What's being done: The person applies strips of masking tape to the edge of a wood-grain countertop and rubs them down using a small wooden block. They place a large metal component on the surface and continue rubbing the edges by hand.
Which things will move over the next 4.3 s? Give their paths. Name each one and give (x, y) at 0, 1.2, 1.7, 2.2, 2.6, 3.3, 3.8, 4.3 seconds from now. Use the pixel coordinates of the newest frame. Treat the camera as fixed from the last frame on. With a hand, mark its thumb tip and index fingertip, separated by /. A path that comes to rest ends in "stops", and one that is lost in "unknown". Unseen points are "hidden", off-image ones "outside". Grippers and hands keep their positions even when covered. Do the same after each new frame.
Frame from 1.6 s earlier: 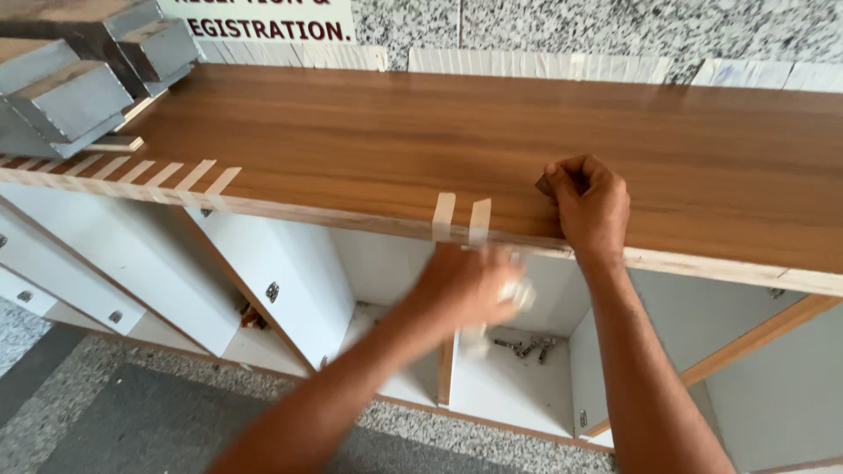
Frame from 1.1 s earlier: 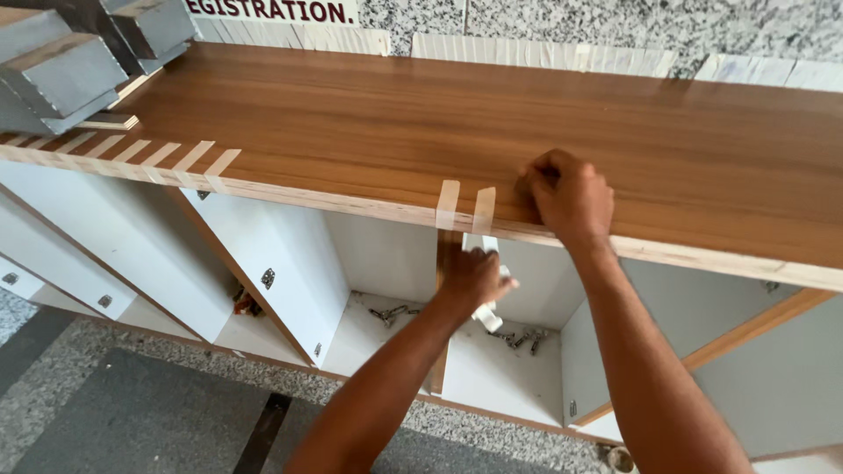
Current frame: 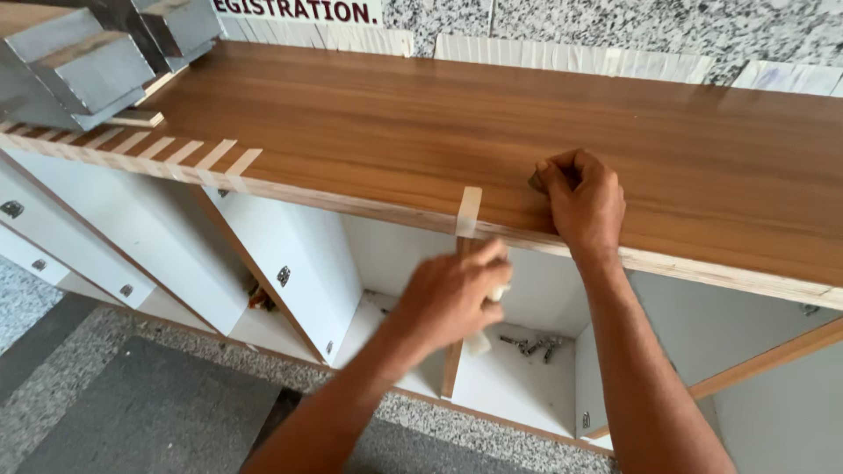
small brown wooden block: (540, 180) (492, 176) (495, 179) (525, 155) (505, 141) (451, 139) (299, 118) (299, 112)
crumpled wad of masking tape: (487, 313) (437, 229) (437, 230) (439, 232) (428, 293) (249, 311) (201, 197) (248, 182)
left hand: (499, 293)/(499, 272) (463, 181)/(468, 168) (446, 178)/(461, 151) (478, 193)/(475, 190) (460, 245)/(455, 235) (259, 266)/(249, 253) (224, 138)/(218, 137) (272, 143)/(279, 141)
right hand: (544, 161)/(547, 169) (499, 161)/(506, 161) (493, 168)/(497, 166) (536, 138)/(538, 125) (526, 133)/(531, 131) (444, 127)/(443, 130) (291, 127)/(313, 128) (289, 120)/(309, 128)

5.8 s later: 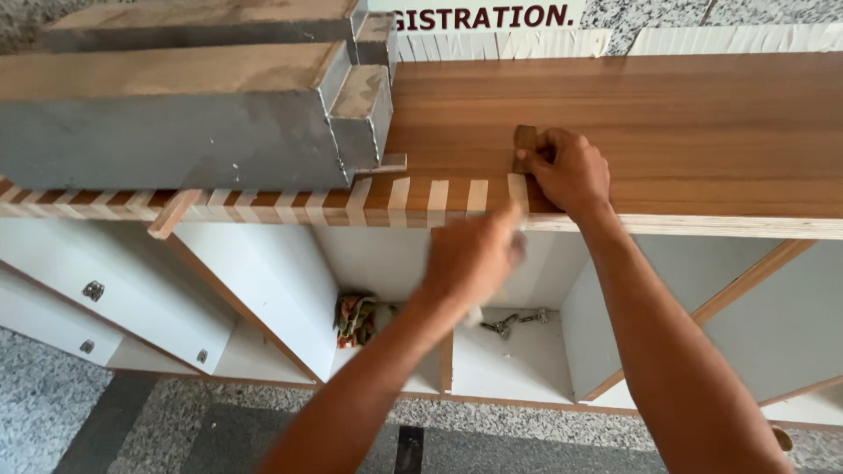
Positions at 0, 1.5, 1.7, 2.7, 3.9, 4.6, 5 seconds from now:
small brown wooden block: (526, 144) (498, 152) (500, 147) (510, 121) (497, 121) (479, 134) (476, 147)
crumpled wad of masking tape: (474, 313) (484, 347) (491, 281) (437, 219) (421, 269) (452, 324) (419, 302)
left hand: (521, 235)/(509, 226) (541, 313)/(512, 297) (503, 226)/(491, 229) (466, 173)/(473, 163) (452, 219)/(444, 213) (463, 281)/(444, 283) (423, 250)/(409, 242)
right hand: (525, 152)/(538, 147) (498, 161)/(512, 152) (494, 158)/(509, 151) (506, 128)/(513, 134) (493, 127)/(505, 133) (470, 146)/(488, 142) (471, 154)/(480, 147)

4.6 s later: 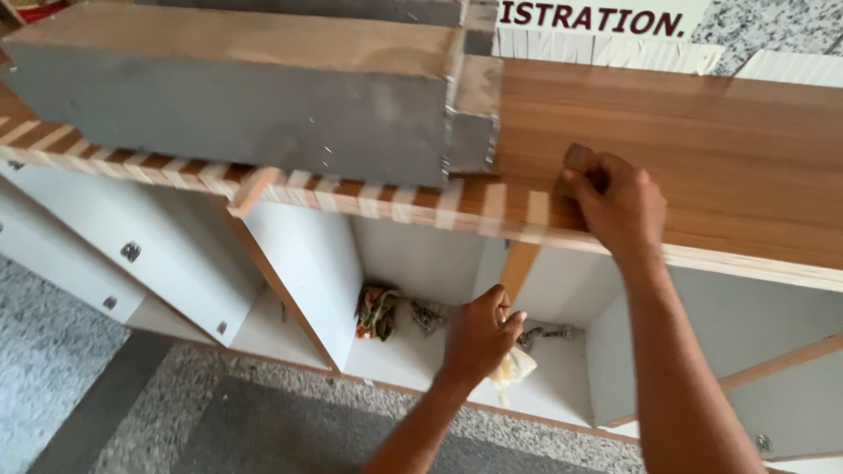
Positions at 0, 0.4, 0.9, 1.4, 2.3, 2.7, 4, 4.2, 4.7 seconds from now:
small brown wooden block: (577, 165) (573, 179) (549, 204) hidden hidden (385, 103) (431, 64) (400, 65) (423, 57)
crumpled wad of masking tape: (511, 366) (487, 342) (494, 338) (510, 318) (139, 220) (27, 98) (58, 74) (44, 68) (95, 60)
large gray metal box: (257, 99) (257, 99) (257, 99) (257, 99) (257, 99) (230, 137) (243, 116) (213, 118) (254, 104)
left hand: (529, 320)/(507, 319) (498, 285)/(481, 272) (513, 278)/(511, 279) (502, 229)/(519, 241) (103, 205)/(100, 195) (3, 89)/outside (19, 60)/(16, 39) (4, 48)/outside (63, 52)/(67, 42)
right hand: (566, 177)/(584, 174) (567, 186)/(577, 179) (540, 199)/(550, 194) (489, 193)/(497, 180) (390, 151)/(410, 117) (346, 138)/(370, 88) (385, 108)/(431, 67) (346, 94)/(393, 36) (380, 108)/(414, 61)

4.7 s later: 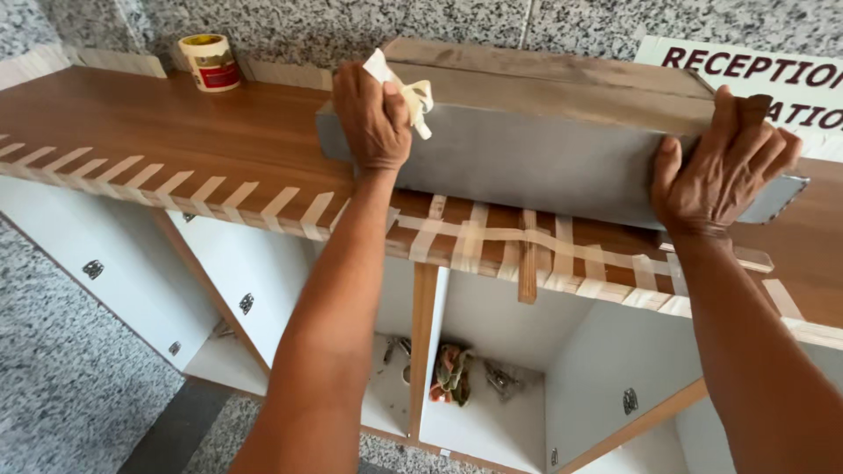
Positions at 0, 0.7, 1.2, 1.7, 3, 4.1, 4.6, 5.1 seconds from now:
small brown wooden block: (752, 111) (823, 336) (609, 273) (635, 357) (836, 289) (781, 290) (773, 274) (804, 280)
crumpled wad of masking tape: (408, 96) (334, 180) outside outside (763, 441) (635, 428) (629, 437) (667, 445)
large gray metal box: (547, 145) (560, 177) stops
left hand: (390, 87)/(382, 78) (314, 154)/(328, 140) (500, 444)/(512, 455) (532, 448)/(550, 437) (782, 377)/(770, 386) (632, 380)/(621, 357) (610, 400)/(615, 358) (673, 396)/(690, 369)
right hand: (675, 155)/(721, 113) (799, 330)/outside (601, 284)/(601, 270) (638, 364)/(641, 355) (805, 313)/(812, 309) (789, 286)/(786, 277) (769, 279)/(782, 290) (773, 305)/(769, 297)

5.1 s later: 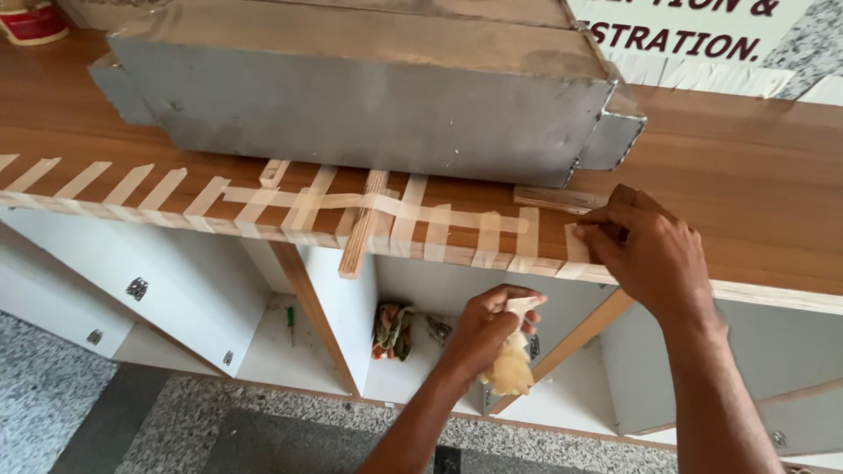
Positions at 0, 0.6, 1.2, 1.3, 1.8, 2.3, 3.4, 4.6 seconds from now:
small brown wooden block: (619, 201) (571, 316) (554, 197) (549, 189) (568, 195) (332, 236) (251, 153) (245, 152)
crumpled wad of masking tape: (508, 365) (533, 332) (471, 358) (467, 367) (425, 371) (218, 433) (175, 228) (196, 198)
left hand: (517, 320)/(537, 295) (547, 286)/(555, 293) (468, 313)/(463, 298) (461, 331)/(461, 319) (411, 347)/(422, 318) (201, 358)/(212, 378) (209, 177)/(213, 183) (237, 175)/(233, 170)
right hand: (591, 228)/(592, 220) (574, 349)/(566, 327) (545, 201)/(561, 203) (543, 201)/(562, 209) (549, 207)/(559, 208) (318, 245)/(330, 231) (238, 162)/(252, 162) (236, 156)/(248, 166)

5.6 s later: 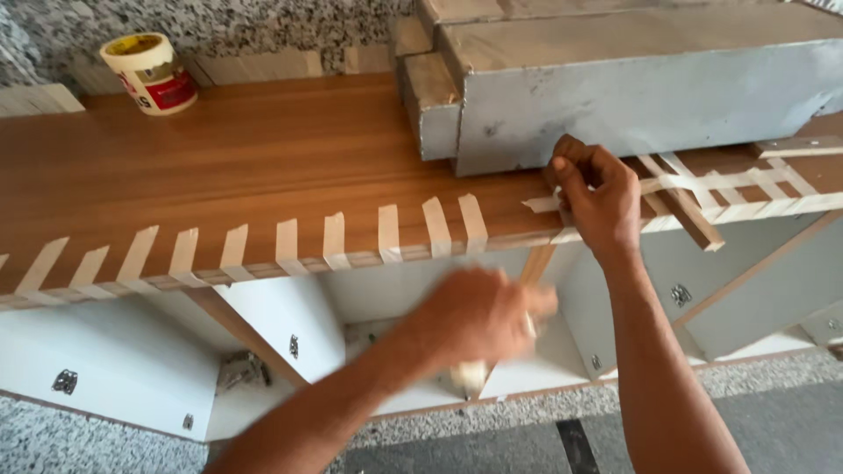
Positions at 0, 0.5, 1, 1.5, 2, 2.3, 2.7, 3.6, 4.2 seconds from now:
small brown wooden block: (568, 153) (513, 175) (523, 154) (546, 139) (476, 161) (483, 166) (501, 143) (496, 144) (456, 154)
crumpled wad of masking tape: (472, 371) (476, 304) (429, 236) (442, 304) (435, 347) (435, 269) (411, 226) (429, 302) (424, 326)
left hand: (521, 325)/(523, 320) (480, 264)/(483, 246) (460, 177)/(460, 183) (484, 271)/(481, 255) (493, 331)/(466, 294) (444, 201)/(424, 173) (427, 183)/(433, 183) (442, 251)/(448, 251) (465, 295)/(433, 284)
right hand: (557, 158)/(561, 161) (509, 182)/(517, 187) (515, 161)/(520, 174) (533, 148)/(540, 166) (472, 170)/(479, 158) (471, 173)/(482, 170) (488, 158)/(493, 151) (486, 154)/(497, 162) (446, 169)/(470, 168)

